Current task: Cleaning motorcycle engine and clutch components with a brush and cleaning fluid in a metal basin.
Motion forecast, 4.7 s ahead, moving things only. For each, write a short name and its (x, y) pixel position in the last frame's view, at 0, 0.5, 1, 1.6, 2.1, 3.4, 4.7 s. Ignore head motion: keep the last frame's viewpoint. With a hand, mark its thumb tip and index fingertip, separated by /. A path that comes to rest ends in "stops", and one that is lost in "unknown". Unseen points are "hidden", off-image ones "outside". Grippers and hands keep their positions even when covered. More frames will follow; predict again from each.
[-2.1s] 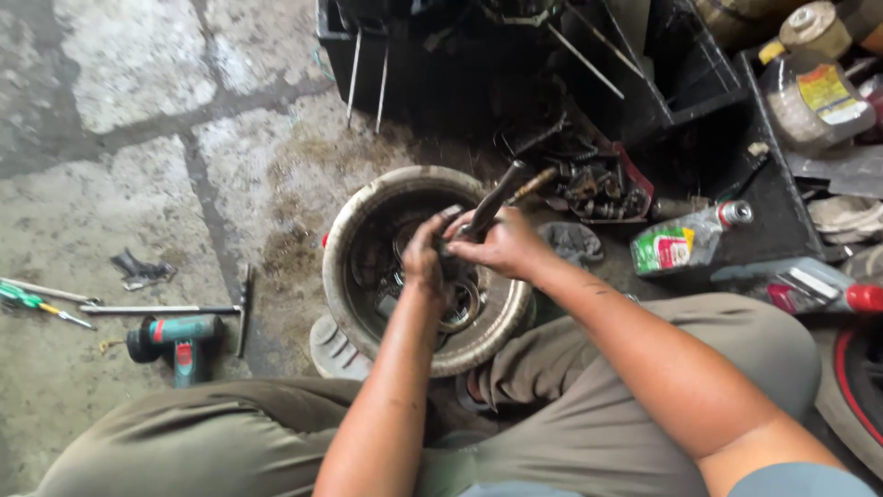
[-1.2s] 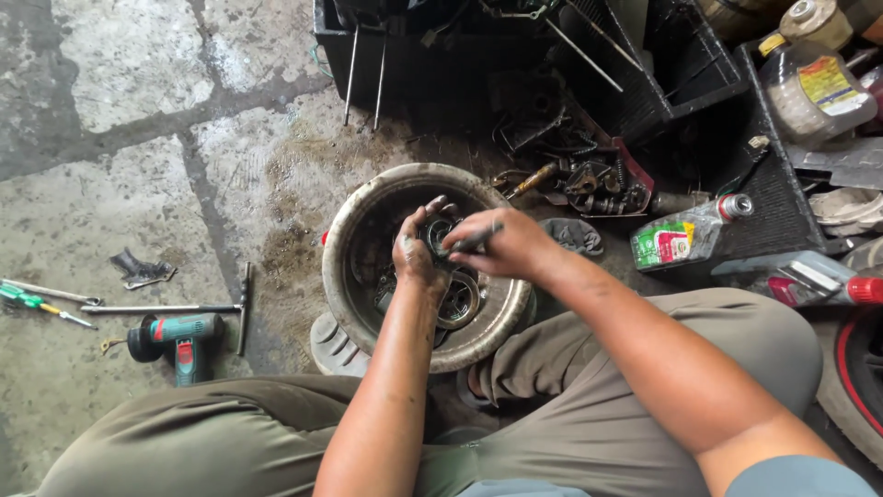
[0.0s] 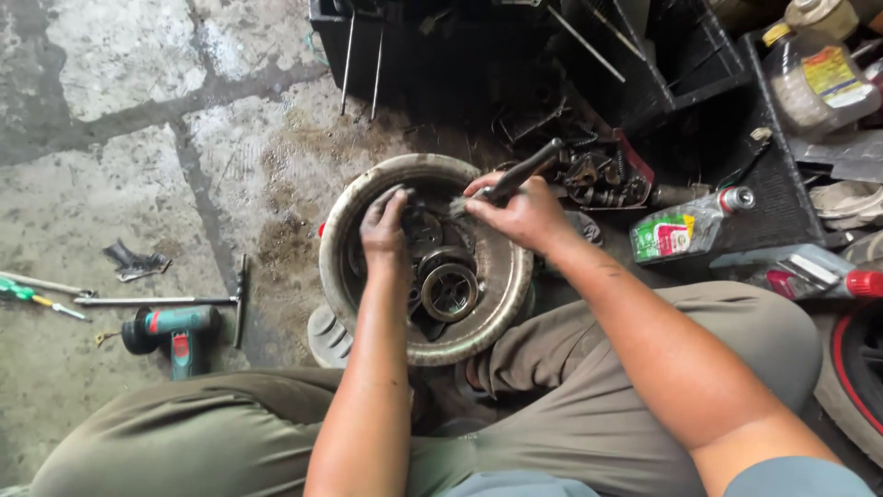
dark-handled cleaning brush: (513, 177) (494, 191) (496, 194) (475, 216) (463, 242) (485, 284) (493, 256)
small round metal bearing part: (415, 218) (419, 225) (444, 224) (444, 224) (444, 224) hidden hidden
angular metal pump housing: hidden hidden hidden (386, 254) (374, 229) (432, 241) (425, 243)
left hand: (395, 196)/(402, 186) (407, 235)/(400, 229) (389, 280)/(383, 260) (396, 254)/(377, 251) (374, 237)/(371, 229) (395, 210)/(438, 225) (386, 213)/(428, 214)
right hand: (468, 207)/(468, 193) (469, 217)/(470, 204) (477, 217)/(477, 204) (462, 226)/(460, 220) (453, 242)/(455, 230) (442, 269)/(435, 254) (441, 254)/(436, 248)

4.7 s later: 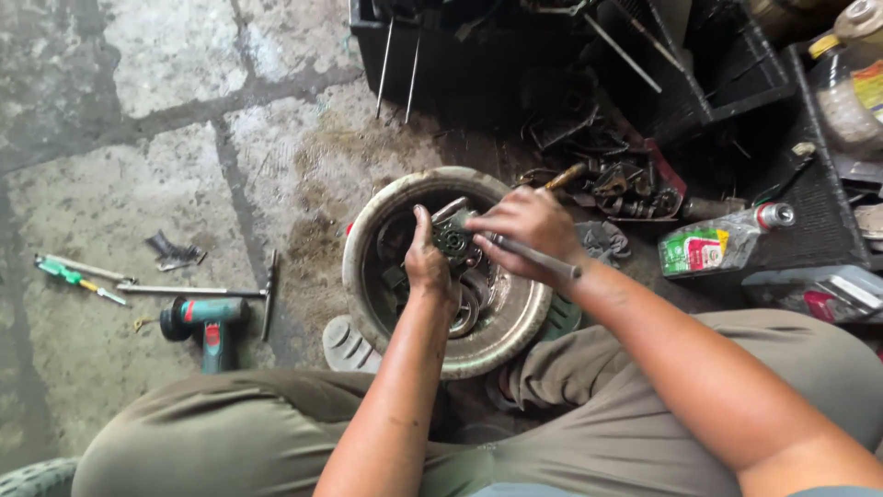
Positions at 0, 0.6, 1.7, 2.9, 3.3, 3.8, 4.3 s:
dark-handled cleaning brush: (521, 251) (538, 240) (518, 275) (566, 185) (569, 213) (552, 234) (537, 271)
angular metal pump housing: (454, 236) (450, 222) (447, 226) (483, 218) (473, 220) (467, 224) (464, 214)
left hand: (418, 204)/(458, 208) (406, 194)/(448, 186) (395, 195)/(444, 193) (458, 196)/(469, 207) (453, 199)/(461, 189) (445, 203)/(452, 192) (445, 198)/(452, 190)
right hand: (470, 247)/(466, 240) (484, 231)/(476, 214) (479, 244)/(457, 251) (496, 198)/(495, 182) (508, 198)/(503, 185) (510, 222)/(498, 209) (510, 247)/(477, 242)

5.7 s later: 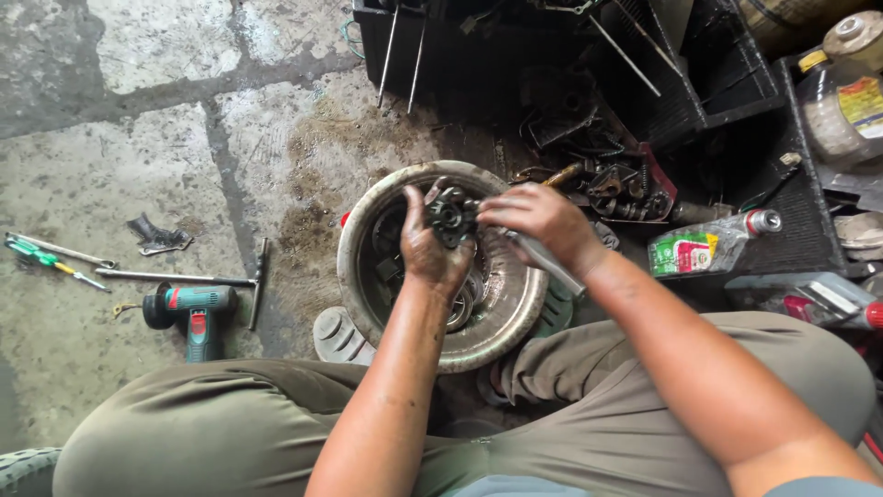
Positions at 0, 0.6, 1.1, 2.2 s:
dark-handled cleaning brush: (533, 253) (536, 255) (544, 250) (541, 274)
angular metal pump housing: (450, 217) (449, 213) (453, 218) (467, 229)
left hand: (409, 188)/(456, 178) (396, 190)/(443, 171) (419, 190)/(456, 172) (434, 198)/(455, 196)
right hand: (490, 232)/(471, 230) (506, 224)/(484, 210) (489, 233)/(478, 213) (493, 232)/(470, 222)

